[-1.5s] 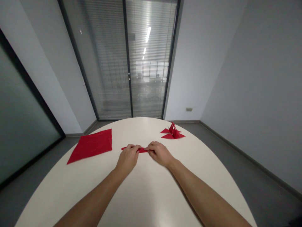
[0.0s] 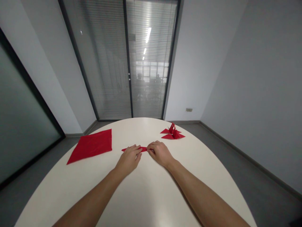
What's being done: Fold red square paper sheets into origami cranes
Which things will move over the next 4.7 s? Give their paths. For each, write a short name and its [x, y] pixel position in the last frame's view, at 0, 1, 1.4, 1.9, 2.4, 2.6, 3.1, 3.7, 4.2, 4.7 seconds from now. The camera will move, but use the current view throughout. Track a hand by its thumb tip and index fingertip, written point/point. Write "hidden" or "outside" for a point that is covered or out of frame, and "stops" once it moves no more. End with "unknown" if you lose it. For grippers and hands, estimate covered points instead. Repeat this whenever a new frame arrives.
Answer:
left hand: [140, 153]/[144, 150] [139, 154]/[142, 148] [139, 153]/[142, 152] [139, 152]/[141, 152] [140, 151]/[141, 151] [140, 152]/[142, 152] [140, 155]/[143, 154] [138, 151]/[141, 151] [137, 150]/[138, 146] [137, 151]/[141, 152]
right hand: [148, 149]/[147, 151] [146, 154]/[141, 152] [147, 152]/[144, 153] [146, 152]/[143, 153] [148, 152]/[143, 152] [149, 152]/[144, 153] [148, 153]/[144, 151] [145, 157]/[143, 147] [145, 155]/[143, 153] [146, 154]/[144, 153]

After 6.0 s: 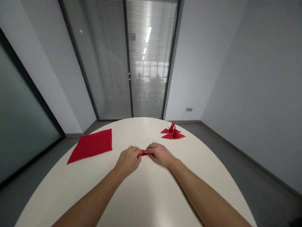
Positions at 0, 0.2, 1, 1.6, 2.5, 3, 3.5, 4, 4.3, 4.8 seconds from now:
left hand: [139, 155]/[143, 155] [139, 155]/[144, 154] [138, 156]/[143, 155] [143, 158]/[142, 147] [142, 157]/[146, 153] [140, 158]/[146, 153] [141, 156]/[146, 152] [141, 156]/[146, 152] [140, 155]/[144, 154] [141, 155]/[141, 154]
right hand: [149, 153]/[143, 154] [151, 154]/[142, 154] [153, 152]/[147, 152] [145, 157]/[142, 146] [148, 155]/[142, 149] [150, 155]/[142, 152] [149, 154]/[142, 152] [149, 153]/[143, 152] [151, 153]/[144, 152] [148, 156]/[147, 157]

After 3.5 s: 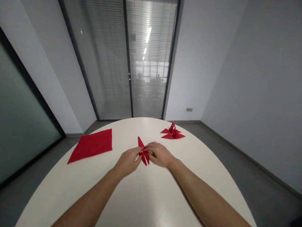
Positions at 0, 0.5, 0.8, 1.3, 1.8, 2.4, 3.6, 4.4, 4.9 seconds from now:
red folded origami paper: [144, 153] [144, 153] [144, 153] [144, 153] [144, 153] [144, 155] [144, 157] [143, 144] [144, 150]
left hand: [141, 156]/[146, 152] [141, 155]/[145, 152] [140, 155]/[144, 154] [141, 155]/[141, 154] [141, 155]/[141, 155] [140, 154]/[143, 153] [142, 155]/[141, 154] [139, 148]/[140, 147] [138, 150]/[141, 149]
right hand: [148, 154]/[142, 151] [149, 153]/[143, 152] [151, 153]/[144, 152] [148, 156]/[147, 156] [147, 154]/[145, 146] [148, 154]/[144, 152] [145, 154]/[146, 154] [144, 147]/[143, 137] [147, 150]/[143, 150]

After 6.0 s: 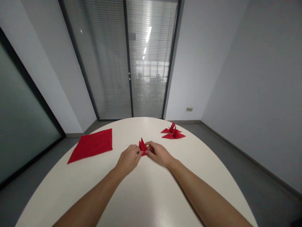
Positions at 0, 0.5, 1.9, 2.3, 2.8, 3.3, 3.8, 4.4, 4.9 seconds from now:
left hand: [141, 152]/[141, 156] [141, 153]/[139, 155] [141, 151]/[142, 150] [141, 150]/[142, 148] [140, 151]/[142, 149] [141, 151]/[143, 151] [143, 151]/[145, 151] [143, 150]/[144, 149] [142, 149]/[143, 146]
right hand: [147, 152]/[144, 146] [147, 152]/[142, 144] [145, 151]/[144, 146] [145, 150]/[145, 147] [144, 151]/[143, 148] [144, 152]/[142, 150] [144, 150]/[144, 149] [145, 150]/[147, 141] [147, 148]/[147, 139]

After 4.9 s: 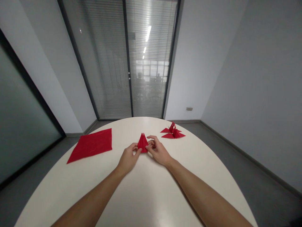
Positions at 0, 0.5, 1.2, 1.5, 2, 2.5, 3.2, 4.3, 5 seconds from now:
red folded origami paper: [143, 144] [142, 144] [148, 147] [149, 150] [147, 146] [144, 145] stops
right hand: [146, 147]/[147, 139] [144, 153]/[145, 140] [144, 152]/[144, 144] [144, 154]/[146, 147] [143, 152]/[143, 148] [144, 149]/[145, 148] [147, 147]/[148, 143] [146, 147]/[147, 147] [145, 149]/[145, 142]

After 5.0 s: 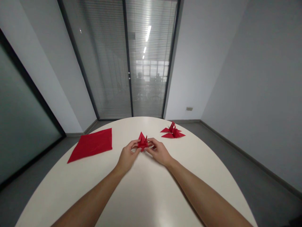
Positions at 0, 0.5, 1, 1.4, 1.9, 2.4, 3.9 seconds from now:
left hand: [142, 148]/[141, 141] [141, 148]/[140, 142] [140, 147]/[140, 143] [139, 146]/[140, 146] [141, 147]/[142, 148] [141, 147]/[141, 144] [140, 148]/[140, 143]

